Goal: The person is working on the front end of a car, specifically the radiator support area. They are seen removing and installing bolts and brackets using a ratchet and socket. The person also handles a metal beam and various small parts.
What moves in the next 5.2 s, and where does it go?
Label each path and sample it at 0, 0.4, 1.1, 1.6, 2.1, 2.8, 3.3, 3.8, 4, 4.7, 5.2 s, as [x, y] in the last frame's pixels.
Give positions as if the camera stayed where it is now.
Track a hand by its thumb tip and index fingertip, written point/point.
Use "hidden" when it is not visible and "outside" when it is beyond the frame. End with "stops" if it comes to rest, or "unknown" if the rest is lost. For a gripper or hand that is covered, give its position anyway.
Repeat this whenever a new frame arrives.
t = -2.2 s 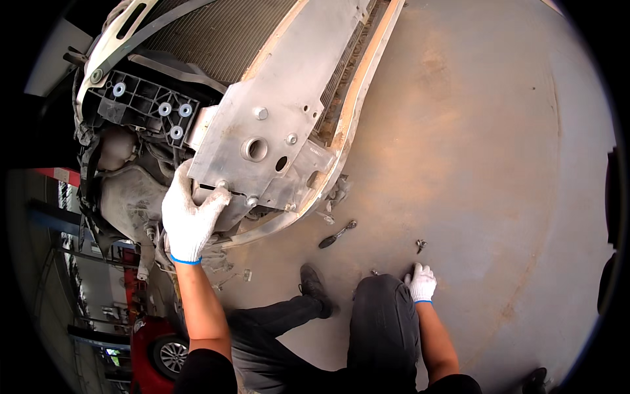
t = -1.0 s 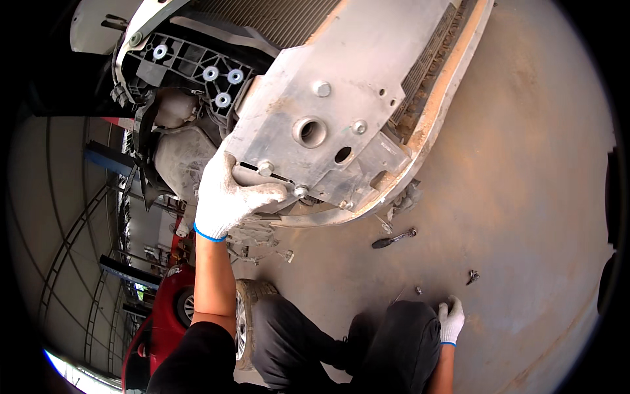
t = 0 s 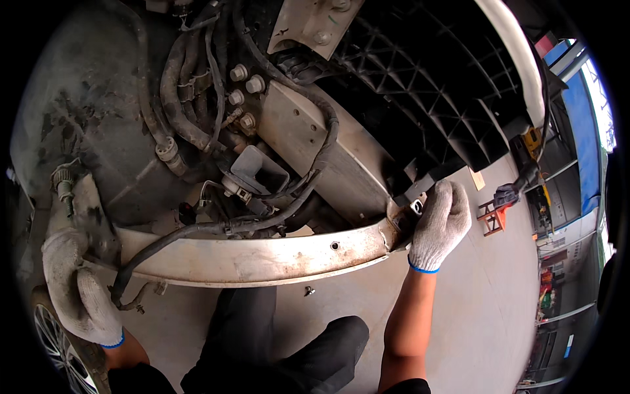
left hand: [91, 276]/[75, 241] [97, 282]/[95, 258] unknown
right hand: [441, 180]/[431, 188] [455, 198]/[447, 194] [451, 219]/[470, 208] [458, 212]/[450, 214] [268, 248]/[292, 235] [218, 242]/[256, 238] [223, 254]/[259, 245] [235, 251]/[265, 232] [241, 248]/[263, 227] [248, 252]/[269, 232] [97, 247]/[130, 212]

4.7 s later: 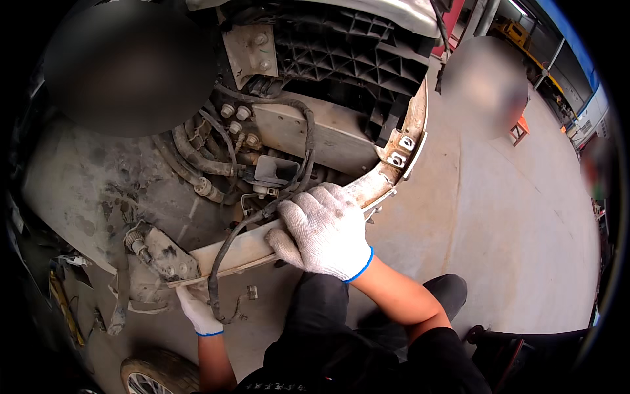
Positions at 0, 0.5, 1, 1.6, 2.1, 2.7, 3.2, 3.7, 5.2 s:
ratchet wrench with black handle: [298, 274] [298, 274] [298, 274] [298, 274] [298, 274] [298, 274] [298, 274] [298, 274] [297, 250]
left hand: [171, 284]/[177, 267] [201, 257]/[213, 240] [200, 238]/[209, 222] [204, 240]/[208, 225] [208, 243]/[212, 235] [205, 241]/[207, 231] [206, 236]/[211, 226] [200, 238]/[209, 229] [286, 262]/[284, 249]
right hand: [281, 230]/[288, 210] [173, 284]/[190, 246] [152, 257]/[163, 218] [157, 266]/[168, 225] [161, 271]/[172, 235] [155, 269]/[168, 226] [139, 300]/[141, 279] [355, 282]/[362, 281] [371, 302]/[373, 296]

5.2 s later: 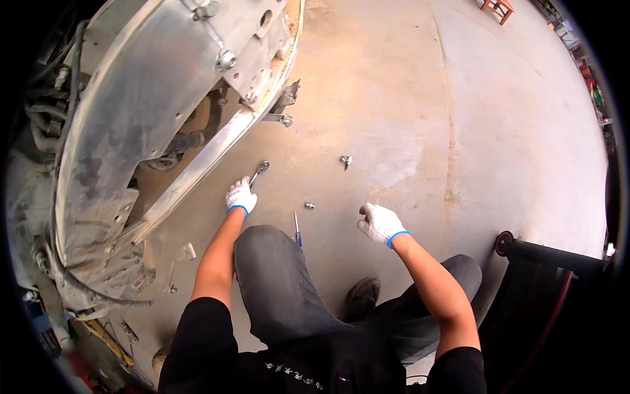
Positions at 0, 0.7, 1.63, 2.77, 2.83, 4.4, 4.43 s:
ratchet wrench with black handle: [255, 177] [416, 181] [418, 172] [395, 197] [396, 193] hidden hidden
chrome bit socket: [346, 163] [346, 163] [309, 168] hidden hidden hidden hidden
left hand: [252, 194]/[246, 180] [372, 190]/[370, 187] [307, 164]/[307, 160] [338, 189]/[338, 186] [351, 180]/[352, 177] unknown
right hand: [361, 220]/[365, 211] [404, 170]/[403, 172] [392, 170]/[393, 174] [383, 175]/[379, 173] [385, 174]/[379, 169] unknown

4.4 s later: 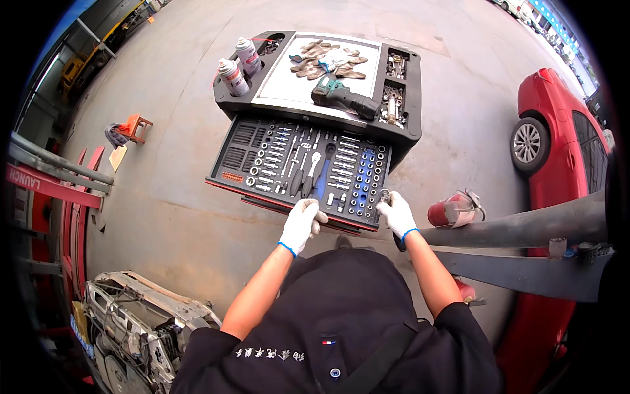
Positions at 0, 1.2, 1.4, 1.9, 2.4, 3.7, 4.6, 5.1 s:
ratchet wrench with black handle: [392, 217] [395, 202] [400, 200] [399, 198] [396, 205] [116, 197] [91, 204] [115, 246]
chrome bit socket: hidden hidden hidden hidden hidden [101, 204] [85, 213] [111, 254]
left hand: [315, 207]/[317, 207] [365, 198]/[361, 195] [362, 200]/[360, 200] [362, 184]/[353, 183] [370, 166]/[364, 170] [112, 209]/[116, 207] [91, 217]/[93, 214] [114, 250]/[116, 250]
right hand: [381, 204]/[385, 201] [384, 202]/[391, 202] [391, 201]/[397, 200] [390, 200]/[395, 199] [391, 178]/[385, 185] [110, 194]/[117, 201] [90, 208]/[92, 211] [116, 248]/[117, 249]

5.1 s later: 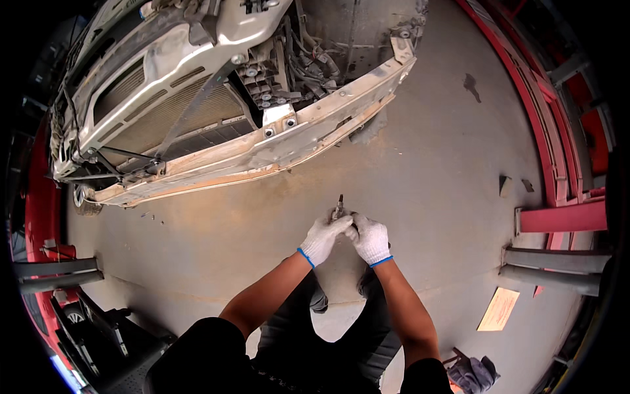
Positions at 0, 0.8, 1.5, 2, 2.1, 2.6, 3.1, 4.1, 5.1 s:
ratchet wrench with black handle: [354, 229] [304, 165] [307, 160] [319, 165] [321, 165] [317, 168] [322, 160] [289, 162] [319, 167]
chrome bit socket: [341, 206] [297, 155] [300, 149] [298, 145] [297, 144] [298, 147] hidden hidden [313, 160]
left hand: [346, 219]/[348, 219] [309, 165]/[299, 172] [309, 164]/[295, 174] [310, 159]/[305, 172] [309, 159]/[305, 170] [307, 158]/[303, 167] [289, 154]/[297, 165] [305, 162]/[316, 158] [310, 161]/[315, 169]
right hand: [342, 226]/[349, 219] [308, 169]/[308, 164] [306, 167]/[301, 161] [323, 168]/[324, 167] [323, 168]/[325, 167] [316, 168]/[322, 173] [326, 159]/[335, 152] [271, 176]/[270, 165] [309, 163]/[310, 164]

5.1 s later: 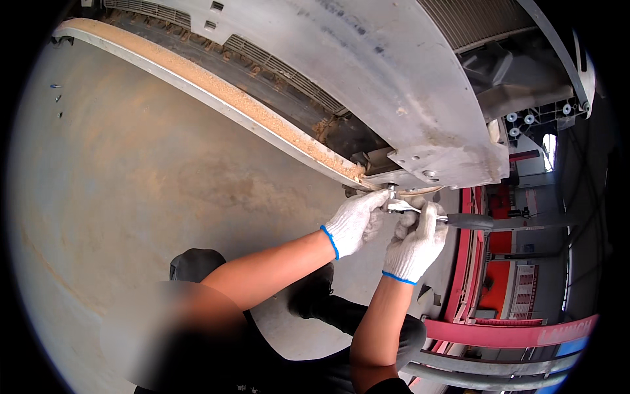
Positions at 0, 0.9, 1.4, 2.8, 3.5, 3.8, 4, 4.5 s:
ratchet wrench with black handle: [441, 217] [409, 205] [327, 154] [397, 205] [317, 227] [288, 223] [278, 240] [282, 300]
chrome bit socket: [391, 193] [376, 192] hidden [371, 187] [335, 212] [315, 196] [318, 200] [334, 212]
left hand: [383, 191]/[384, 206] [361, 186]/[371, 197] [363, 185]/[375, 191] [369, 177]/[381, 186] [342, 202]/[340, 214] [319, 187]/[321, 198] [322, 187]/[320, 199] [335, 202]/[336, 205]
right hand: [426, 202]/[419, 202] [397, 200]/[397, 195] [373, 190]/[379, 179] [386, 196]/[384, 195] [337, 224]/[327, 222] [313, 233]/[313, 230] [304, 227]/[306, 223] [338, 219]/[328, 220]

